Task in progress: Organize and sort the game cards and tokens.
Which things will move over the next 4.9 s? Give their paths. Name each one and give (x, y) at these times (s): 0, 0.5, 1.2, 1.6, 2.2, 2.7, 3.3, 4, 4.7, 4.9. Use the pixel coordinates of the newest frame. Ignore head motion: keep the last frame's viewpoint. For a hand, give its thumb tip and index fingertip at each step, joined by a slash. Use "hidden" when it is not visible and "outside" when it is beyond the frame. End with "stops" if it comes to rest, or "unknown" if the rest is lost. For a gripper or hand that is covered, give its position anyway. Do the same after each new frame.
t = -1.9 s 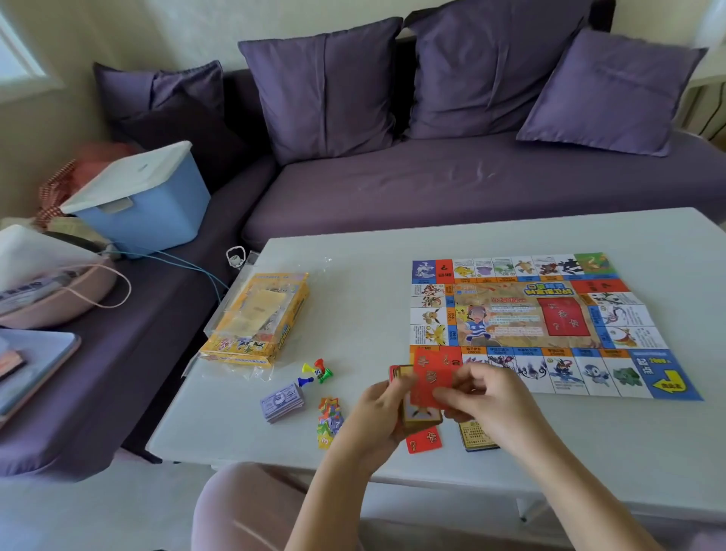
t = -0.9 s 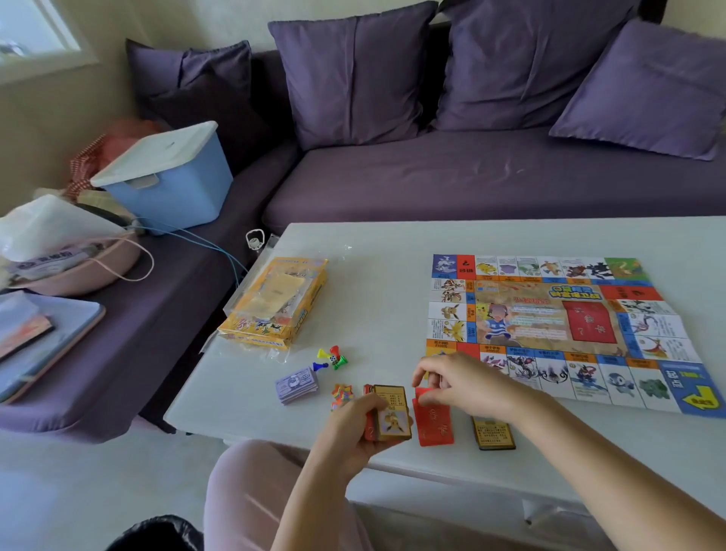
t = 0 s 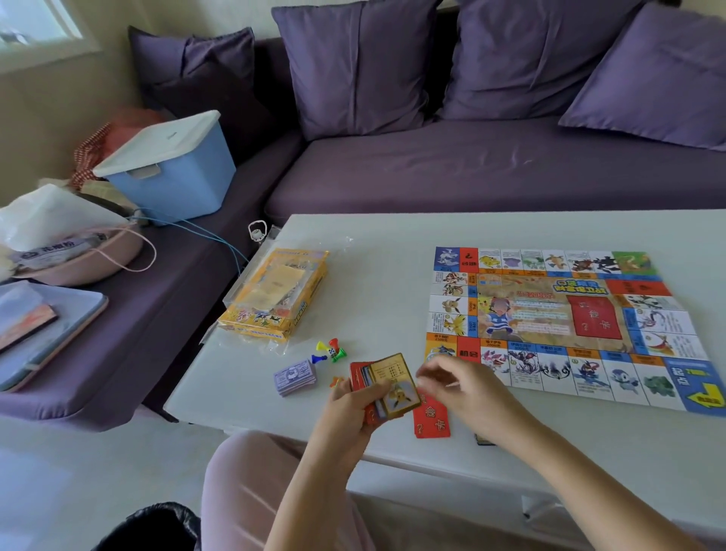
deck of mixed game cards: (383, 389) (406, 376) (400, 374) (411, 381) (419, 384) (416, 381) (435, 383) (430, 386) (439, 416) (442, 420)
bunch of yellow and blue character cards: (394, 385) (442, 366) (459, 363) (463, 365) (479, 362) (480, 367) (497, 364) (487, 358) (499, 418) (500, 421)
red chance card: hidden hidden hidden hidden hidden hidden (435, 381) (430, 384) (439, 416) (441, 420)
left hand: (392, 387)/(391, 379) (419, 376)/(421, 363) (431, 376)/(423, 365) (439, 375)/(433, 367) (451, 382)/(444, 370) (453, 377)/(445, 366) (469, 376)/(459, 374) (468, 382)/(459, 384) (475, 414)/(466, 409) (479, 416)/(470, 414)
right hand: (415, 378)/(414, 378) (445, 380)/(442, 384) (456, 377)/(448, 366) (458, 378)/(456, 372) (481, 371)/(476, 370) (473, 381)/(463, 373) (490, 374)/(483, 318) (500, 340)/(486, 336) (481, 405)/(460, 372) (497, 448)/(461, 388)

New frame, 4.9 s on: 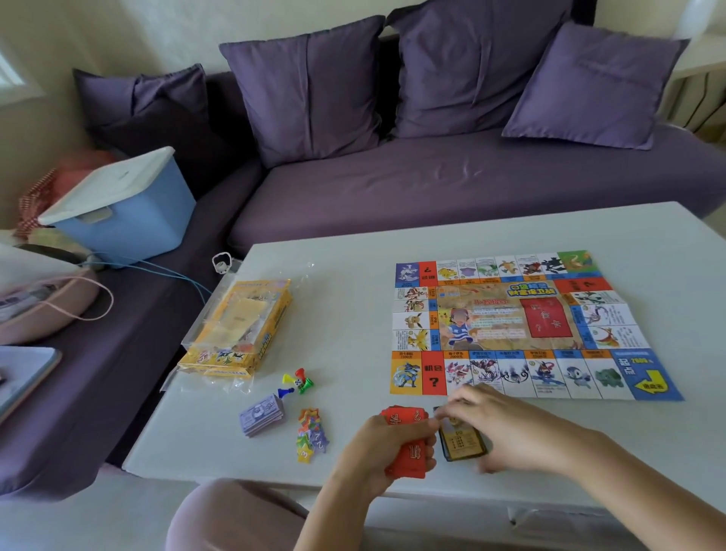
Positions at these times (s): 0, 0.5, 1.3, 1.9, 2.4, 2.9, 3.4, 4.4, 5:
deck of mixed game cards: (407, 441) (389, 426) (383, 413) (340, 411) (339, 416) (336, 407) (369, 390) (380, 406) (396, 409)
red chance card: (407, 441) (391, 422) (408, 397) (406, 414) (400, 429) (404, 442) stops
small bunch of blue and yellow character cards: hidden hidden hidden (350, 402) (346, 405) (366, 399) (423, 367) (429, 385) (457, 391)
small bunch of red chance cards: hidden hidden hidden hidden hidden hidden hidden (380, 404) (396, 407)
left hand: (442, 432)/(434, 431) (387, 389)/(411, 408) (382, 379)/(398, 388) (345, 396)/(344, 393) (346, 401)/(344, 397) (363, 392)/(365, 386) (384, 388)/(381, 378) (403, 387)/(404, 393) (412, 385)/(420, 395)
right hand: (466, 461)/(426, 405) (460, 451)/(423, 418) (399, 402)/(410, 405) (402, 395)/(404, 397) (394, 412)/(402, 405) (369, 398)/(380, 401) (422, 374)/(416, 377) (436, 390)/(425, 380) (465, 362)/(455, 363)

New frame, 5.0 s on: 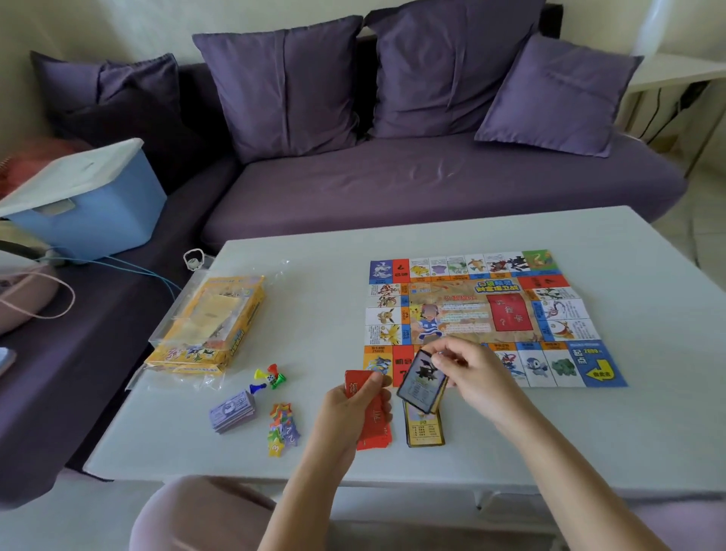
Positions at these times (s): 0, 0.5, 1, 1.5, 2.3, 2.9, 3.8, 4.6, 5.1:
deck of mixed game cards: (366, 401) (358, 409) (352, 397) (352, 401) (350, 392) (337, 390) (319, 411) (327, 416) (320, 411)
small bunch of blue and yellow character cards: (423, 382) (427, 419) (420, 421) (414, 424) stops
small bunch of red chance cards: (366, 399) (359, 407) (358, 395) (360, 400) (383, 385) (392, 376) (375, 414) (362, 423) (362, 421)
left hand: (382, 377)/(389, 387) (363, 382)/(379, 385) (350, 385)/(366, 380) (361, 389)/(364, 383) (369, 390)/(366, 377) (366, 390)/(360, 378) (323, 411)/(331, 406) (333, 418)/(338, 412) (329, 410)/(334, 404)
right hand: (432, 354)/(423, 355) (412, 416)/(404, 381) (425, 440)/(392, 409) (375, 389)/(383, 390) (380, 380)/(384, 375) (385, 375)/(387, 370) (381, 403)/(385, 392) (370, 440)/(362, 381) (362, 408)/(355, 372)

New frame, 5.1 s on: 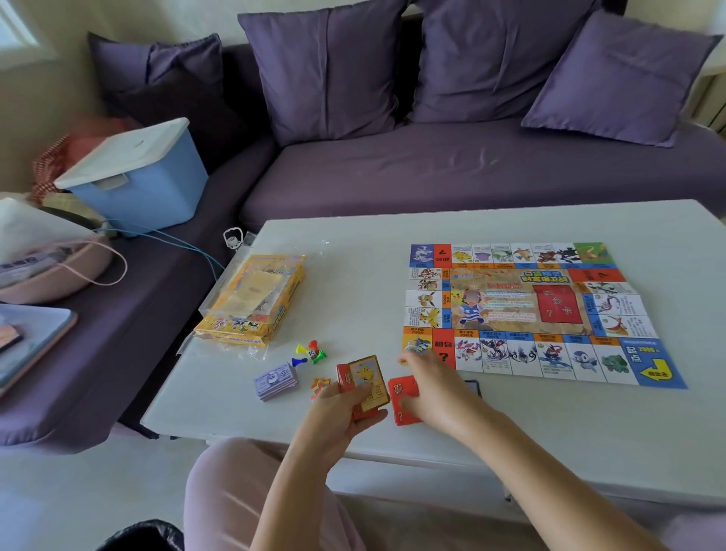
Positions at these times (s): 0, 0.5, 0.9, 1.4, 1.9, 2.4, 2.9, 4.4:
deck of mixed game cards: (363, 386) (395, 374) (399, 379) (403, 378) (381, 381) (351, 385) (372, 379) (413, 383)
small bunch of red chance cards: (404, 400) (414, 415) (414, 415) (414, 415) (414, 415) hidden hidden hidden
yellow character card: (369, 383) (458, 362) (480, 397) (476, 406) stops
red chance card: hidden (399, 372) (403, 377) (411, 375) (430, 382) (407, 397) (417, 418) (417, 418)
bunch of blue and yellow character cards: hidden hidden hidden hidden (391, 375) (357, 379) (405, 380) (481, 383)
left hand: (371, 386)/(376, 381) (399, 373)/(411, 367) (404, 377)/(414, 370) (412, 379)/(416, 369) (386, 378)/(391, 370) (358, 384)/(357, 371) (404, 386)/(399, 375) (445, 403)/(436, 392)
right hand: (403, 387)/(397, 353) (447, 345)/(448, 354) (463, 380)/(479, 396) (463, 362)/(472, 382) (422, 371)/(432, 380) (403, 382)/(415, 377) (404, 368)/(416, 384) (454, 372)/(455, 362)

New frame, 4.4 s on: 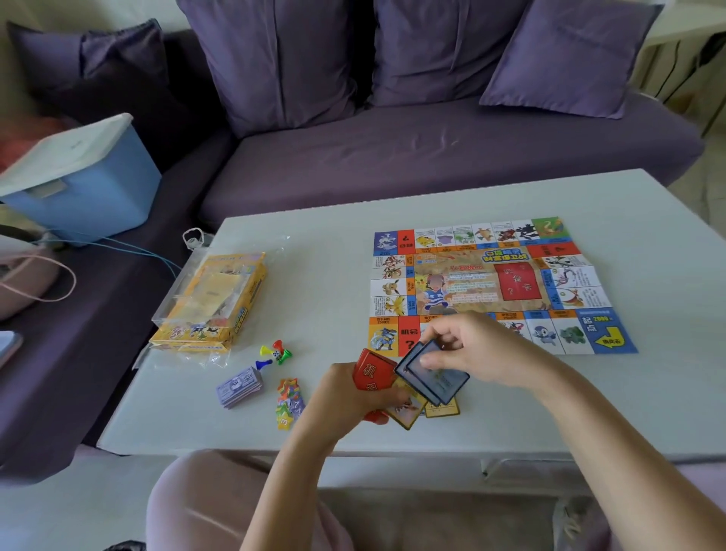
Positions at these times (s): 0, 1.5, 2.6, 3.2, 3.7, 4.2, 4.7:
deck of mixed game cards: (375, 376) (385, 387) (370, 372) (313, 390) (328, 392) (331, 386) (330, 370)
bunch of blue and yellow character cards: (431, 374) (442, 390) (419, 396) stops
red chance card: (375, 373) (385, 386) (383, 372) (377, 391) (370, 395) (367, 393) (375, 406)
bunch of blue and yellow character cards: hidden hidden hidden (315, 389) (330, 391) (333, 386) (350, 373)
left hand: (408, 393)/(399, 383) (396, 370)/(408, 379) (400, 366)/(393, 363) (317, 376)/(329, 376) (330, 376)/(345, 381) (331, 372)/(346, 376) (353, 360)/(357, 360)
right hand: (414, 361)/(415, 351) (434, 418)/(437, 350) (390, 365)/(396, 367) (364, 371)/(365, 368) (383, 415)/(360, 366) (368, 418)/(355, 375) (358, 369)/(363, 368)

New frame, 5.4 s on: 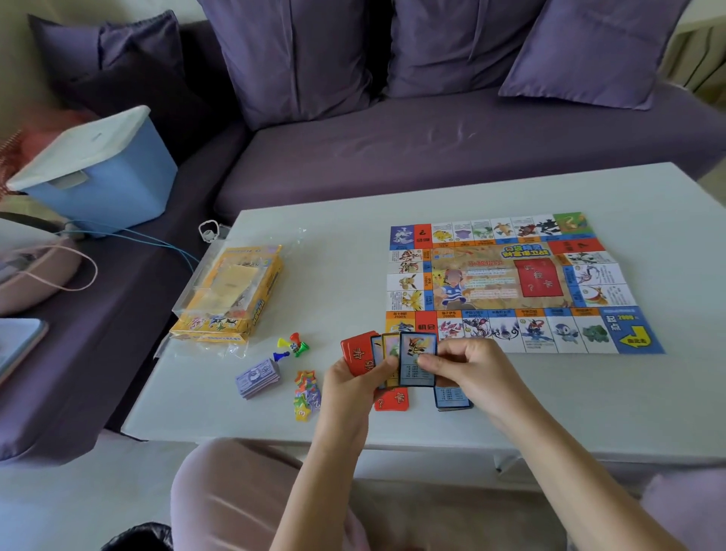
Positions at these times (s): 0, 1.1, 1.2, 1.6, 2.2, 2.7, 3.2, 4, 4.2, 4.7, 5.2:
deck of mixed game cards: (366, 358) (401, 370) (406, 375) (412, 377) (409, 377) (399, 362) (400, 350) (406, 343) (401, 342) (407, 340) (413, 338)
bunch of blue and yellow character cards: (413, 359) (467, 369) (466, 377) (457, 382) (452, 386) (455, 395) stops
left hand: (395, 359)/(389, 352) (411, 365)/(419, 357) (414, 369)/(425, 363) (417, 373)/(431, 368) (415, 375)/(429, 369) (406, 355)/(413, 354) (390, 350)/(397, 341) (407, 361)/(403, 347) (404, 359)/(396, 346) (399, 352)/(400, 343) (397, 348)/(406, 342)
right hand: (416, 358)/(415, 360) (464, 364)/(469, 377) (463, 370)/(465, 377) (457, 414)/(457, 359) (457, 412)/(441, 358) (414, 370)/(427, 369) (430, 360)/(433, 367) (437, 347)/(433, 346) (438, 343)/(434, 341) (435, 344)/(431, 339) (439, 343)/(433, 335)

